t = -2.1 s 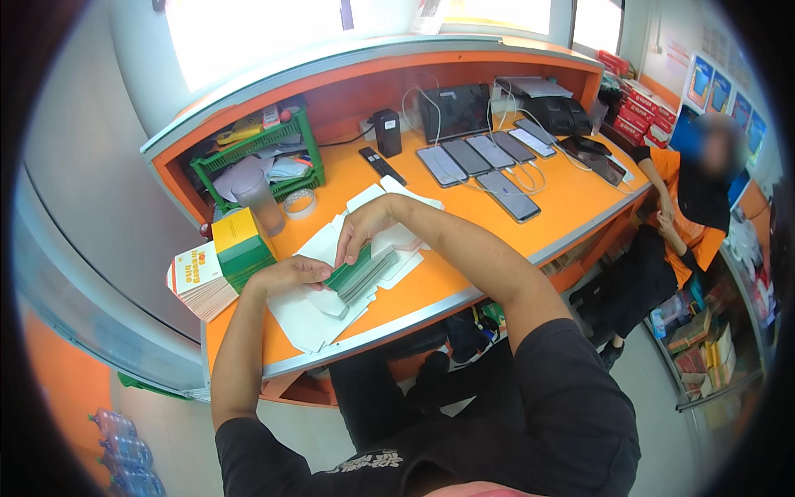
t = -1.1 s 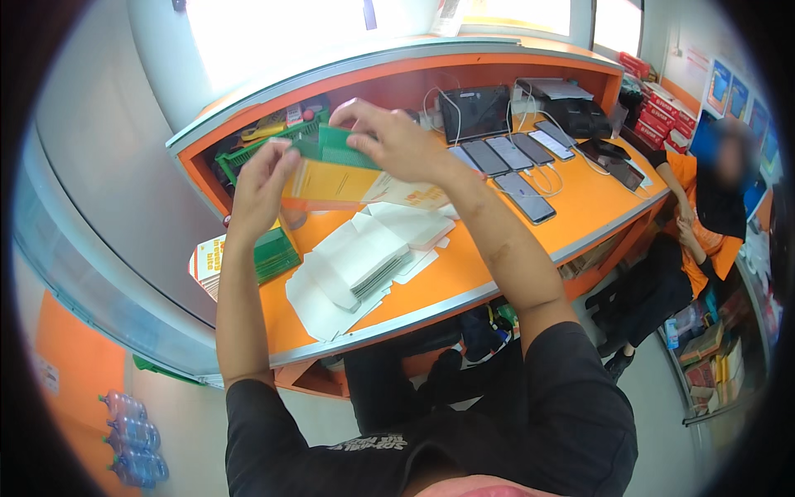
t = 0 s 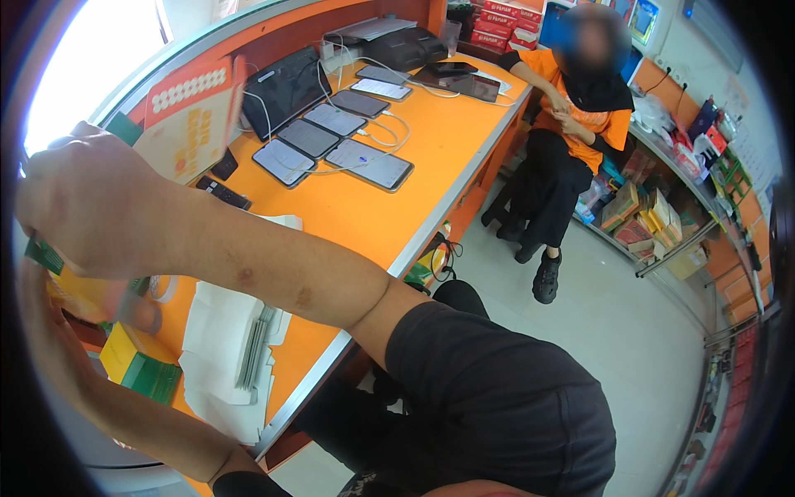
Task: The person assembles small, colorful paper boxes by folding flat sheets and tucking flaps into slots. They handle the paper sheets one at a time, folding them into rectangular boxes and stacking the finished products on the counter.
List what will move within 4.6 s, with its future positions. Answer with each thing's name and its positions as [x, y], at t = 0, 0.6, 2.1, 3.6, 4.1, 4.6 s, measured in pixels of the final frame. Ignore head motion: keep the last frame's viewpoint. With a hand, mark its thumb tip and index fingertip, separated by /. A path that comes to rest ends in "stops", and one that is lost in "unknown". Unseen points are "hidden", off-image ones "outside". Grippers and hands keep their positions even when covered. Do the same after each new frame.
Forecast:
green, yellow and orange paper box: [139, 137] [142, 146] [115, 264] [99, 231] [33, 222] [81, 252]
left hand: [35, 271]/[43, 251] [37, 301]/[44, 269] [49, 236]/[54, 219] unknown
right hand: [60, 234]/[59, 222] [61, 246]/[58, 236] [75, 207]/[86, 199] [54, 244]/[56, 183] [46, 245]/[44, 217] [42, 214]/[52, 190]

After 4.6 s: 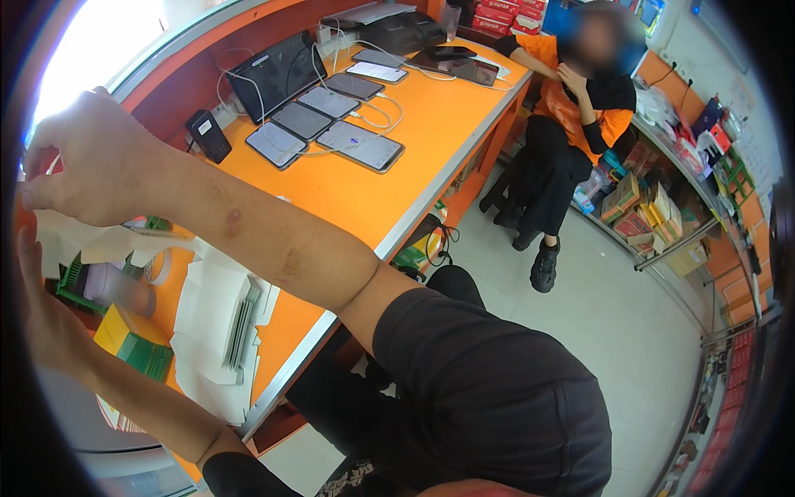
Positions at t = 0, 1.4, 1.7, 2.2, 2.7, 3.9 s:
green, yellow and orange paper box: [75, 236] [89, 236] [94, 267] [47, 226] hidden [50, 217]
right hand: [38, 202]/[47, 178] [39, 223]/[38, 199] [46, 209]/[46, 198] [61, 253]/[55, 207] [68, 233]/[69, 196] [62, 143]/[67, 140]

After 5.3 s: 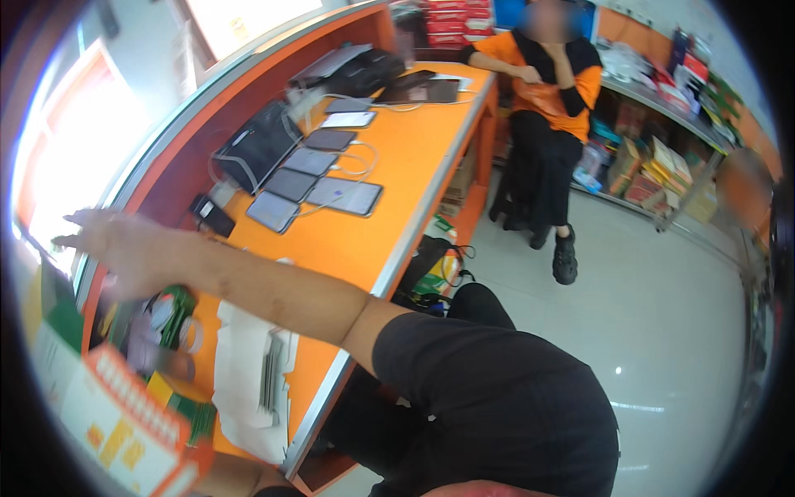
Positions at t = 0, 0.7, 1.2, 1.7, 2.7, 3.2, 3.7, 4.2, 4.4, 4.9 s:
green, yellow and orange paper box: [81, 379] [64, 326] [63, 334] [71, 334] [76, 339] [74, 335] [70, 338] [66, 343] [66, 346] [75, 341]
left hand: [66, 323]/[64, 294] [66, 353]/[68, 320] [64, 357]/[61, 329] [63, 355]/[65, 326] [76, 342]/[68, 323] [80, 344]/[69, 328] [75, 344]/[67, 333] [76, 341]/[69, 326] stops
right hand: [101, 294]/[67, 234] [95, 347]/[85, 290] [94, 330]/[81, 312] [91, 317]/[84, 301] [82, 316]/[79, 302] [85, 325]/[82, 311] [81, 329]/[76, 316] [81, 329]/[77, 312] [83, 331]/[80, 309] [87, 319]/[86, 299]

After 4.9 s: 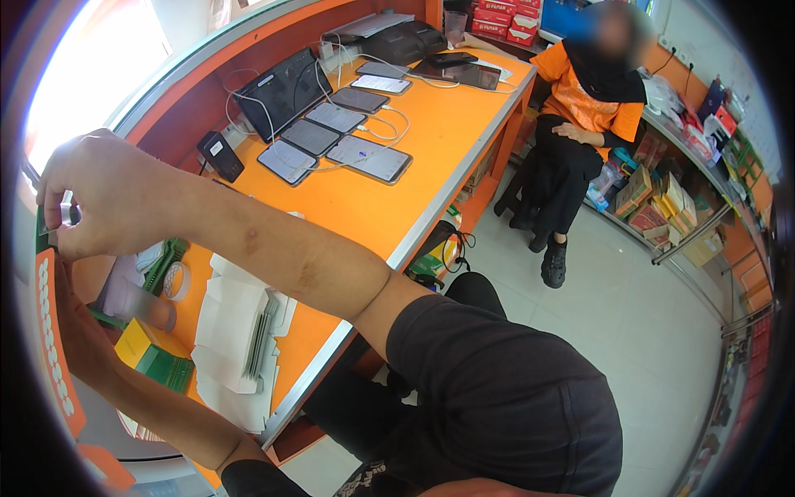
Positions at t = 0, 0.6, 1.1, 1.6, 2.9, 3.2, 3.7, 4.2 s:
green, yellow and orange paper box: [50, 280] [49, 275] [43, 270] [51, 279] [54, 274] [50, 272] [36, 261] [33, 268]
left hand: [54, 284]/[51, 264] [59, 261]/[59, 241] [55, 259]/[52, 242] [54, 264]/[54, 245] [61, 271]/[54, 246] [55, 272]/[51, 245] [43, 270]/[49, 247] [46, 268]/[42, 249]
right hand: [65, 254]/[67, 230] [65, 245]/[66, 232] [61, 240]/[62, 228] [68, 255]/[65, 235] [60, 243]/[61, 228] [60, 252]/[59, 235] [60, 272]/[55, 258] [61, 303]/[53, 258]

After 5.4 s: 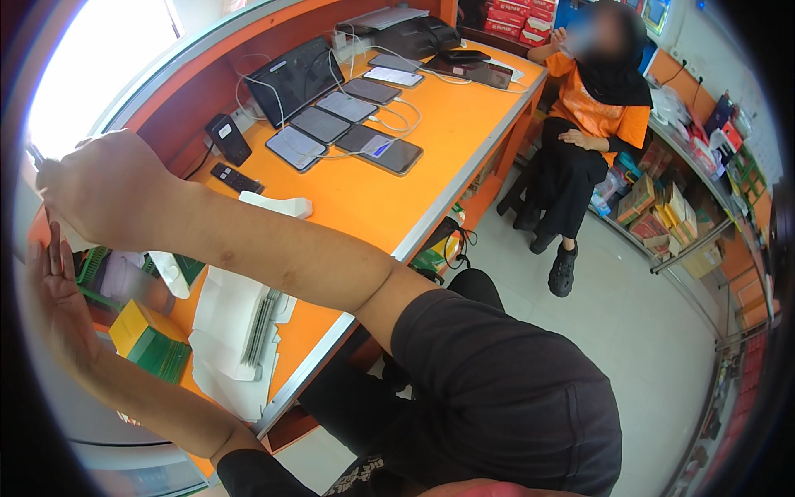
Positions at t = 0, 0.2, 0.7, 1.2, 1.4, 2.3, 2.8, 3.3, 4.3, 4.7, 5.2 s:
green, yellow and orange paper box: [68, 236] [110, 246] [121, 242] [127, 244] [118, 251] [102, 249] [106, 257] [107, 259] [142, 276] [89, 242] [98, 255]
left hand: [32, 267]/[39, 231] [46, 245]/[47, 220] [62, 218]/[55, 205] [52, 224]/[55, 197] [48, 222]/[53, 198] [44, 228]/[49, 209] [45, 223]/[49, 204] [48, 227]/[50, 202] [129, 320]/[96, 261] [45, 251]/[50, 248] [40, 234]/[46, 230]
right hand: [67, 214]/[73, 199] [62, 186]/[72, 174] [61, 190]/[68, 184] [58, 203]/[66, 194] [54, 208]/[60, 197] [63, 202]/[62, 191] [59, 209]/[59, 202] [64, 213]/[62, 194] [88, 240]/[86, 226] [64, 217]/[62, 206] [58, 237]/[55, 231]

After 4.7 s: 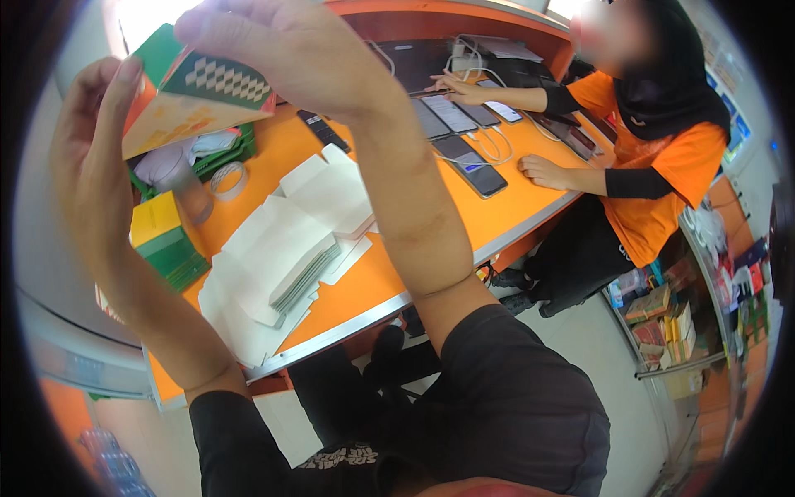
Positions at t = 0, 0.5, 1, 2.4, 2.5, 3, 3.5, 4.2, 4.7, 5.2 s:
green, yellow and orange paper box: [193, 97] [191, 118] [187, 86] [179, 102] [177, 105] [210, 135] [229, 150] [245, 57] [215, 128] [251, 141]
left hand: [131, 74]/[133, 78] [128, 59]/[130, 64] [160, 60]/[163, 58] [131, 76]/[138, 66] [132, 78]/[139, 69] [152, 107]/[165, 106] [150, 116]/[161, 128] [154, 52]/[169, 39] [143, 45]/[161, 42] [155, 50]/[178, 34]
right hand: [189, 49]/[184, 41] [182, 58]/[167, 55] [190, 52]/[195, 43] [184, 70]/[181, 71] [181, 74]/[180, 71] [194, 131]/[203, 94] [190, 157]/[200, 116] [188, 33]/[180, 42] outside/[255, 2] outside/[273, 29]

